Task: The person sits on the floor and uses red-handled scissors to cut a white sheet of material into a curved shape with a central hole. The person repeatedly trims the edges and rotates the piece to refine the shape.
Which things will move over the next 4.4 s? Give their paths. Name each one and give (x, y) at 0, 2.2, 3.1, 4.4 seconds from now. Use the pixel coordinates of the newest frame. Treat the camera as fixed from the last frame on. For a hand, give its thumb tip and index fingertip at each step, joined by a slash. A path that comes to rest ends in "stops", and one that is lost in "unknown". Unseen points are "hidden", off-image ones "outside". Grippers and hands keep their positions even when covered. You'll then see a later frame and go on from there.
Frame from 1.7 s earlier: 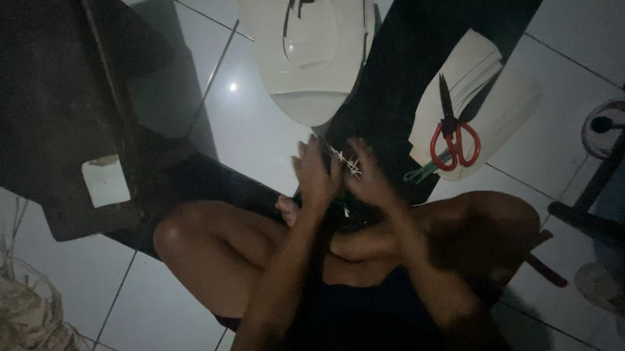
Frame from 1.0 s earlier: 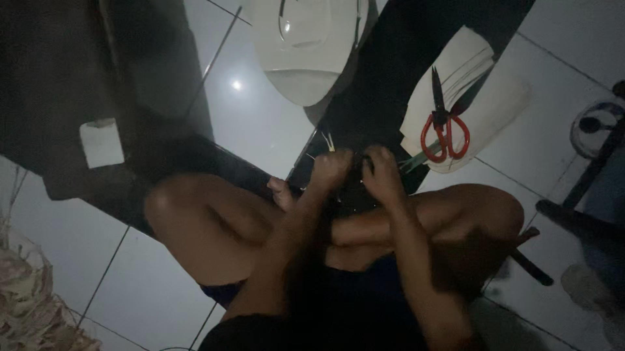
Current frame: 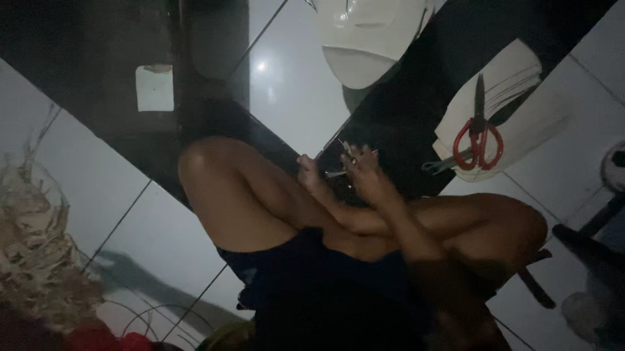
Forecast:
red-handled scissors: (478, 130) (488, 122) (522, 149) (421, 240)
white U-shaped sheet: (490, 109) (490, 109) (490, 104) (363, 113)
left hand: (117, 138)/(92, 132) (164, 150)/(147, 134) (473, 135)/(499, 116) (404, 151)/(388, 116)
right hand: (347, 167)/(334, 147) (458, 118)/(482, 106) (522, 136)/(506, 137) (400, 237)/(389, 246)

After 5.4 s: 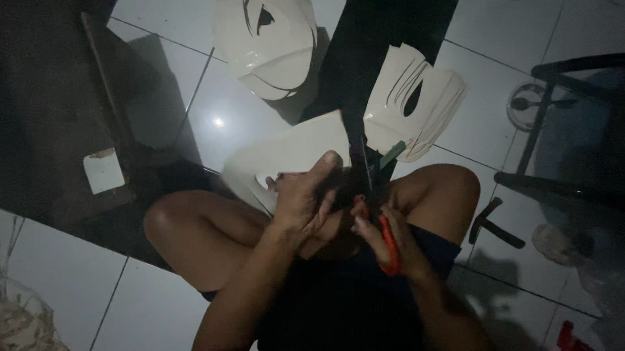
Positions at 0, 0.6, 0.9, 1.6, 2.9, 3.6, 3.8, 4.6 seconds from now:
red-handled scissors: (379, 216) (374, 204) (376, 203) (378, 204) (381, 223) (376, 238) (370, 238) (362, 224)
white U-shaped sheet: (288, 158) (297, 172) (298, 170) (300, 168) (287, 147) (296, 147) (293, 147) (290, 132)
left hand: (331, 151)/(334, 150) (347, 162)/(346, 146) (352, 162)/(352, 146) (351, 163)/(351, 151) (336, 192)/(323, 157) (338, 204)/(311, 143) (332, 183)/(300, 138) (328, 162)/(301, 131)
right hand: (360, 223)/(355, 218) (361, 209)/(362, 221) (362, 211)/(365, 224) (368, 211)/(361, 224) (366, 235)/(365, 240) (364, 251)/(364, 257) (358, 248)/(355, 255) (350, 230)/(349, 228)

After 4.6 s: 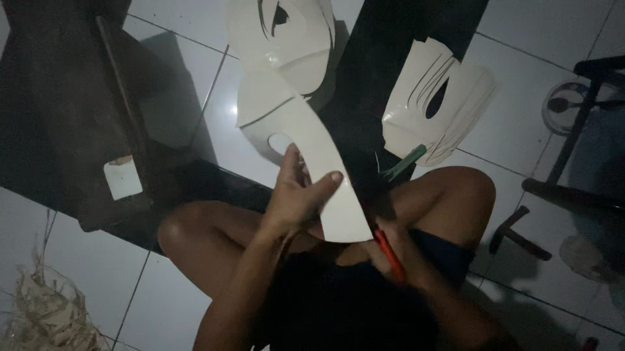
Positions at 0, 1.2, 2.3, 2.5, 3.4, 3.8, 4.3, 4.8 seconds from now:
red-handled scissors: (376, 232) (378, 221) (380, 211) (381, 209) (391, 206) (393, 205) (395, 211) (396, 229)
white U-shaped sheet: (303, 141) (310, 154) (319, 165) (319, 165) (313, 166) stops
left hand: (341, 175)/(315, 138) (330, 154)/(333, 145) (336, 167)/(339, 165) (338, 171)/(344, 169) (337, 180)/(333, 177) (339, 189)/(331, 188) (341, 195)/(331, 189) (331, 197)/(310, 189)
right hand: (363, 239)/(362, 235) (361, 231)/(364, 234) (374, 217)/(372, 238) (378, 216)/(377, 240) (381, 212)/(370, 220) (382, 210)/(370, 222) (386, 216)/(379, 235) (389, 231)/(391, 256)

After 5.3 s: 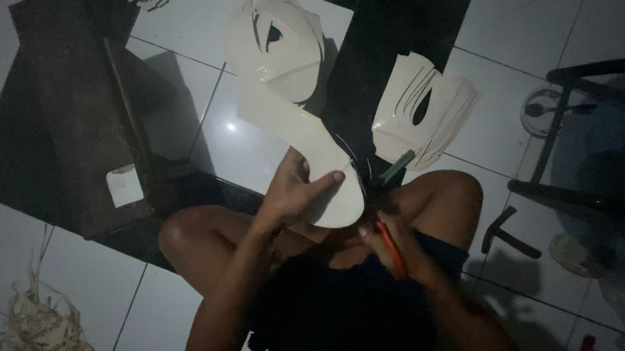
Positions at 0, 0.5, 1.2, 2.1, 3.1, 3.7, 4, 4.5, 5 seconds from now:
red-handled scissors: (378, 220) (378, 216) (378, 216) (379, 212) (376, 213) (384, 208) (395, 222) (435, 208) (433, 230)
white U-shaped sheet: (311, 151) (312, 153) (324, 160) (334, 172) (345, 194) (349, 207) (345, 194) (323, 130) (278, 52)
left hand: (341, 176)/(319, 150) (343, 189)/(325, 157) (352, 208)/(320, 140) (350, 187)/(333, 148) (351, 172)/(340, 139) (357, 193)/(346, 158) (353, 191)/(322, 149) (295, 153)/(296, 125) (291, 82)/(287, 55)
right hand: (362, 226)/(366, 230) (366, 227)/(367, 235) (362, 227)/(361, 221) (368, 223)/(364, 213) (360, 216)/(358, 222) (363, 216)/(357, 219) (370, 230)/(363, 220) (412, 210)/(409, 205) (412, 229)/(404, 237)

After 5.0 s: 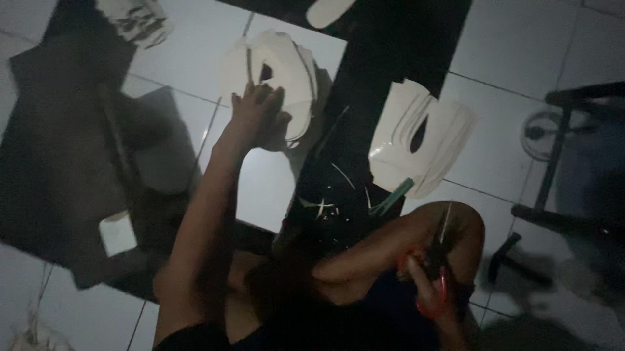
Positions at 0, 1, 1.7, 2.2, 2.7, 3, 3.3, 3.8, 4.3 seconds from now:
red-handled scissors: (436, 261) (438, 235) (424, 248) (397, 252) (387, 253) (386, 248) (388, 247) (390, 250) (394, 240)
white U-shaped sheet: (417, 139) (399, 115) (338, 175) (291, 199) (296, 212) (301, 216) (302, 215) (302, 212) (305, 216)
left hand: (286, 116)/(281, 89) (411, 145)/(390, 144) (370, 229)/(348, 181) (332, 203)/(329, 187) (344, 212)/(350, 200) (353, 216)/(357, 207) (355, 214)/(363, 208) (352, 215)/(356, 204) (356, 222)/(362, 216)
right hand: (414, 260)/(406, 268) (428, 236)/(412, 250) (395, 256)/(391, 263) (389, 256)/(372, 264) (375, 263)/(364, 264) (376, 258)/(366, 263) (380, 255)/(370, 263) (379, 258)/(370, 271) (388, 249)/(373, 260)

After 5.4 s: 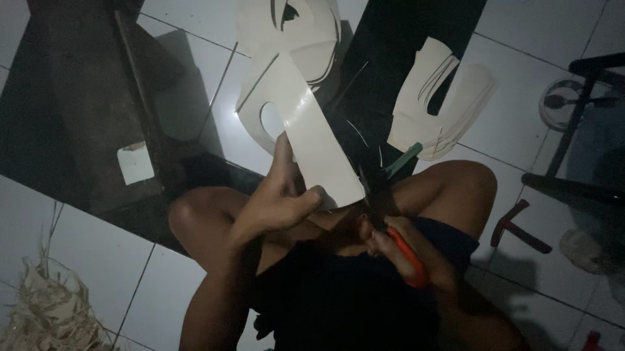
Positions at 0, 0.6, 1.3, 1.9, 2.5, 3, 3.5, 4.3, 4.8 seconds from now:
red-handled scissors: (381, 224) (381, 227) (381, 222) (384, 209) (409, 205) (388, 208) (388, 205) (393, 200) (393, 201)
white U-shaped sheet: (303, 132) (308, 132) (316, 134) (326, 137) (324, 141) (314, 151) (321, 154) (327, 157) (327, 156)
left hand: (317, 192)/(300, 123) (332, 172)/(306, 127) (340, 164)/(319, 133) (357, 178)/(338, 131) (359, 195)/(339, 155) (337, 151)/(345, 145) (349, 154)/(356, 150) (353, 163)/(354, 161) (348, 163)/(350, 166)
right hand: (371, 232)/(362, 242) (372, 234)/(375, 247) (367, 229)/(369, 235) (373, 225)/(369, 223) (378, 224)/(372, 210) (377, 220)/(378, 225) (375, 213)/(376, 221) (382, 204)/(376, 218) (392, 202)/(378, 226)

